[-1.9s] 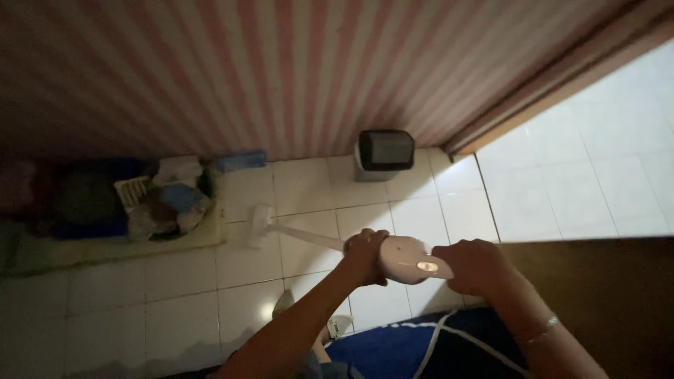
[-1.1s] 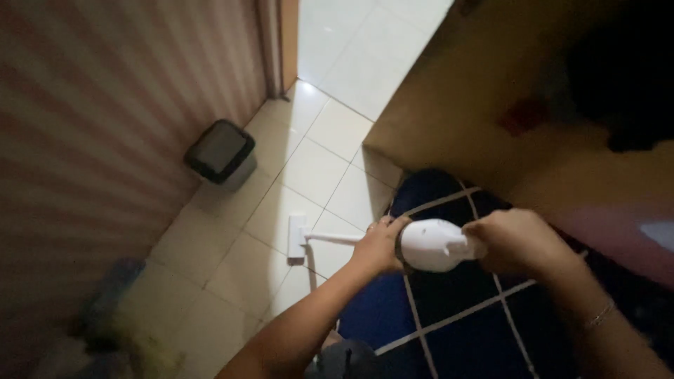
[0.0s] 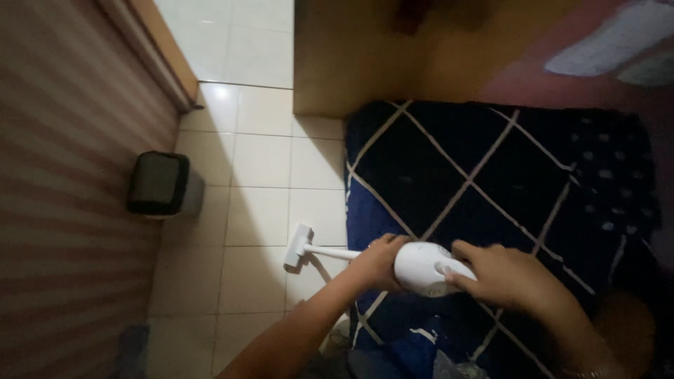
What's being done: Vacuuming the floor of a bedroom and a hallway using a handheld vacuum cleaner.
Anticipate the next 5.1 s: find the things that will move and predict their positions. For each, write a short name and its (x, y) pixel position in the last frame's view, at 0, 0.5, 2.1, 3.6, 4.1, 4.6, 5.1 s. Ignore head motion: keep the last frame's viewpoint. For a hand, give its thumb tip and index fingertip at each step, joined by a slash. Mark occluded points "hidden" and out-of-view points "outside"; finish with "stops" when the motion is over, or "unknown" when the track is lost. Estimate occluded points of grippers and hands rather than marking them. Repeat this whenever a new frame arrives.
white stick vacuum cleaner: (398, 263) (417, 344) (291, 316) (335, 187) (357, 268) outside (360, 322)
left hand: (406, 291)/(413, 242) (413, 369)/(443, 336) (287, 358)/(268, 314) (266, 290)/(252, 280) (318, 284)/(314, 262) (365, 341)/(366, 315) (350, 336)/(344, 311)

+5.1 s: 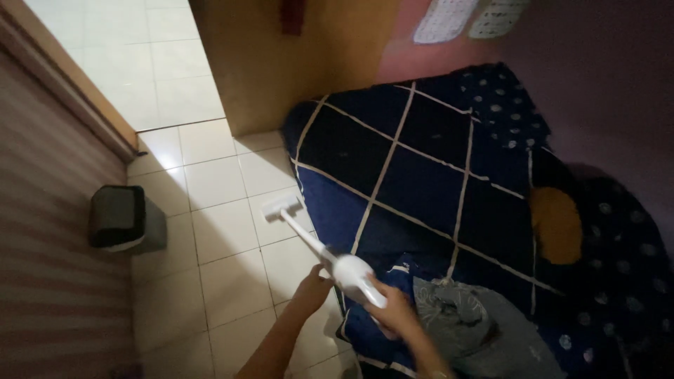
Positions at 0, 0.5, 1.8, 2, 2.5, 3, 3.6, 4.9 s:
white stick vacuum cleaner: (335, 261) (323, 243) (351, 275) (300, 263) (310, 268) (393, 269) (252, 327) (221, 371)
left hand: (333, 280)/(324, 266) (300, 301)/(288, 291) (332, 311)/(319, 299) (306, 308)/(294, 299) (303, 297)/(290, 289) (326, 295)/(311, 290) (272, 348)/(255, 342) (265, 343)/(249, 338)
right hand: (366, 308)/(366, 273) (345, 285)/(347, 255) (426, 299)/(403, 266) (353, 291)/(342, 260) (368, 289)/(353, 261) (463, 245)/(452, 235) (311, 312)/(289, 300) (280, 342)/(265, 319)

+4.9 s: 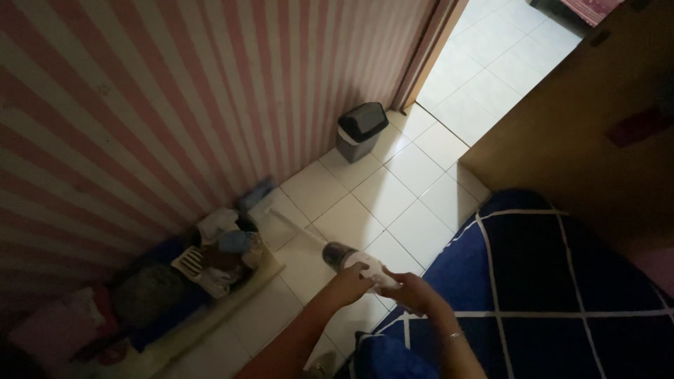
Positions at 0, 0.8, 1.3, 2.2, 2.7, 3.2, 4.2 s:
white stick vacuum cleaner: (339, 257) (430, 324) (355, 275) outside outside (402, 297) (365, 210)
left hand: (375, 280)/(365, 265) (419, 310)/(413, 296) (369, 286)/(367, 274) (430, 331)/(440, 320) (423, 349)/(430, 338) (404, 319)/(384, 334) (364, 238)/(363, 250)
right hand: (382, 292)/(386, 270) (497, 376)/(492, 351) (388, 316)/(398, 291) outside outside (435, 358)/(437, 341) (363, 257)/(369, 248)

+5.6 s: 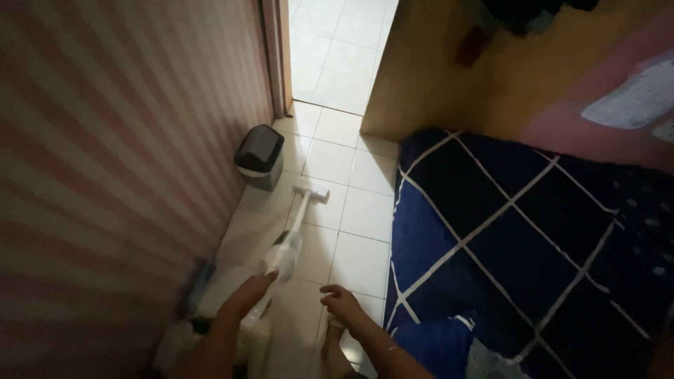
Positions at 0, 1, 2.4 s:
white stick vacuum cleaner: (286, 246) (349, 111) outside
left hand: (277, 272)/(269, 273) (348, 116)/(362, 121) outside/(313, 1)
right hand: (322, 300)/(321, 291) (354, 126)/(359, 127) outside

